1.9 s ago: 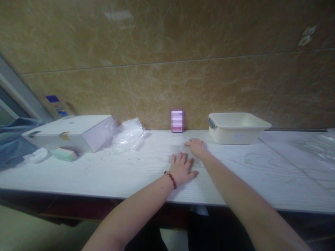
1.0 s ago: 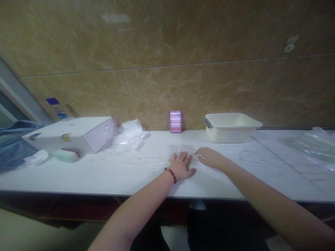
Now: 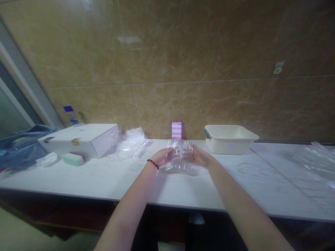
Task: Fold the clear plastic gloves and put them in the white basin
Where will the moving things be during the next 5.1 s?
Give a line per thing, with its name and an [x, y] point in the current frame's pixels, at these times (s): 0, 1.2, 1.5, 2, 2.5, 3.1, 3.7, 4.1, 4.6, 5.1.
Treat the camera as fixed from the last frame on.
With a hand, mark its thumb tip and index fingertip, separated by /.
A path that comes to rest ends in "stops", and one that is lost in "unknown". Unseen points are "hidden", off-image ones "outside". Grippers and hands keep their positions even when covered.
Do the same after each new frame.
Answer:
clear plastic glove: [179, 156] [180, 164] [181, 163] [182, 161] [179, 154] [177, 155] [179, 157] [180, 158] [180, 162] [172, 167]
left hand: [173, 149]/[176, 149] [173, 159]/[174, 156] [169, 152]/[174, 149] [174, 160]/[176, 154] [172, 154]/[173, 150] [172, 155]/[172, 149] [174, 160]/[176, 150] [173, 160]/[174, 150] [173, 163]/[176, 154] [174, 171]/[180, 162]
right hand: [191, 144]/[184, 151] [187, 158]/[185, 157] [188, 159]/[188, 158] [187, 158]/[186, 152] [186, 155]/[186, 153] [184, 161]/[185, 161] [186, 159]/[189, 147] [189, 155]/[187, 152] [197, 151]/[193, 151] [175, 167]/[175, 160]

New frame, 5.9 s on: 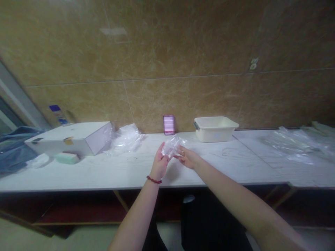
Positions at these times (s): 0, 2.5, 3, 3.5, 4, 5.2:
clear plastic glove: hidden hidden [128, 142] [127, 143] [123, 141] [150, 156]
left hand: [170, 155]/[164, 143] [158, 166]/[160, 163] [126, 153]/[127, 149] [122, 143]/[121, 145] [124, 134]/[124, 135] [138, 144]/[139, 143]

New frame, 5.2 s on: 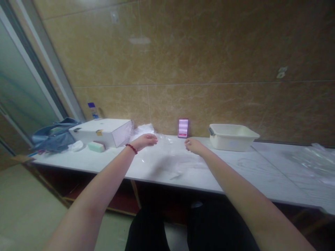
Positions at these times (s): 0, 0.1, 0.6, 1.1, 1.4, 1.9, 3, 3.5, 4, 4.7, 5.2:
clear plastic glove: [166, 155] [168, 154] [170, 156] [172, 153] [175, 149] [181, 143] [182, 137] [182, 152] [182, 153] [182, 150] [182, 150]
left hand: [157, 142]/[157, 141] [160, 140]/[159, 140] [173, 143]/[173, 140] [161, 138]/[161, 139] [170, 134]/[168, 133] [177, 128]/[175, 127] [177, 127]/[176, 126] [175, 158]/[175, 159] [174, 160]/[173, 166] [192, 170]/[187, 159] [192, 170]/[187, 160]
right hand: [186, 144]/[185, 143] [185, 142]/[185, 139] [179, 141]/[179, 137] [187, 143]/[184, 143] [184, 138]/[184, 136] [189, 134]/[189, 134] [190, 128]/[190, 128] [191, 157]/[189, 157] [194, 168]/[190, 161] [184, 157]/[181, 152] [186, 152]/[185, 146]

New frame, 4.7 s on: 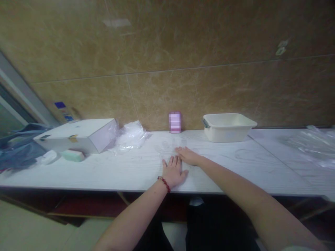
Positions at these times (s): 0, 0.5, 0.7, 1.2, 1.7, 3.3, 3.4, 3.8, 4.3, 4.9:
clear plastic glove: [172, 151] [172, 151] [172, 151] [172, 151] [172, 151] [172, 151] [172, 151] [172, 151] [177, 154] [179, 154]
right hand: [177, 156]/[174, 151] [180, 150]/[178, 143] [183, 146]/[181, 141] [185, 148]/[184, 143] [170, 147]/[170, 142] [157, 145]/[160, 139] [157, 143]/[161, 137] [188, 140]/[187, 140] [196, 151]/[200, 150] [200, 148]/[201, 149]

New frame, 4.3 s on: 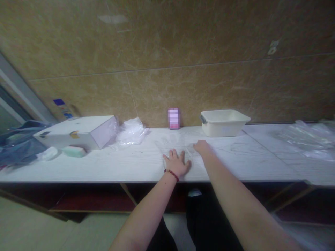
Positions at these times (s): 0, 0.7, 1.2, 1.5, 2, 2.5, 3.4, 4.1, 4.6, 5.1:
clear plastic glove: [177, 146] [178, 147] [178, 147] [179, 146] [179, 144] [179, 144] [182, 148] [182, 151] stops
left hand: [190, 161]/[183, 151] [190, 161]/[181, 151] [191, 162]/[181, 151] [191, 161]/[181, 151] [193, 158]/[191, 152] [192, 159]/[191, 153] [183, 142]/[183, 142] [180, 144]/[181, 148] [179, 149]/[181, 148] [175, 148]/[176, 146]
right hand: [194, 145]/[198, 145] [198, 142]/[199, 143] [198, 142]/[198, 141] [193, 144]/[196, 139] [194, 141]/[194, 142] [192, 140]/[192, 141] [192, 146]/[192, 144] [189, 145]/[187, 146] [189, 151]/[186, 148] [189, 155]/[186, 148]

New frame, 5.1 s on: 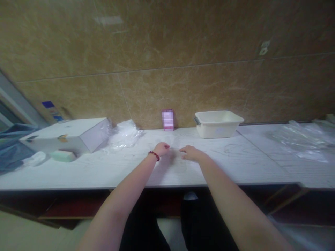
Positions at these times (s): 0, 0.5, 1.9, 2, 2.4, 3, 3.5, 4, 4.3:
clear plastic glove: [174, 153] [174, 153] [161, 152] [160, 152] stops
left hand: [168, 150]/[170, 148] [173, 153]/[172, 149] [149, 144]/[147, 144] [149, 144]/[148, 144] [148, 141]/[149, 140] [149, 144]/[149, 145] [152, 141]/[153, 141] [156, 142]/[154, 138] [155, 150]/[153, 145]
right hand: [182, 158]/[180, 151] [182, 160]/[179, 149] [164, 143]/[162, 141] [162, 143]/[160, 141] [161, 147]/[158, 146] [161, 150]/[158, 148] [160, 147]/[158, 145] [158, 145]/[155, 138] [159, 143]/[157, 141]

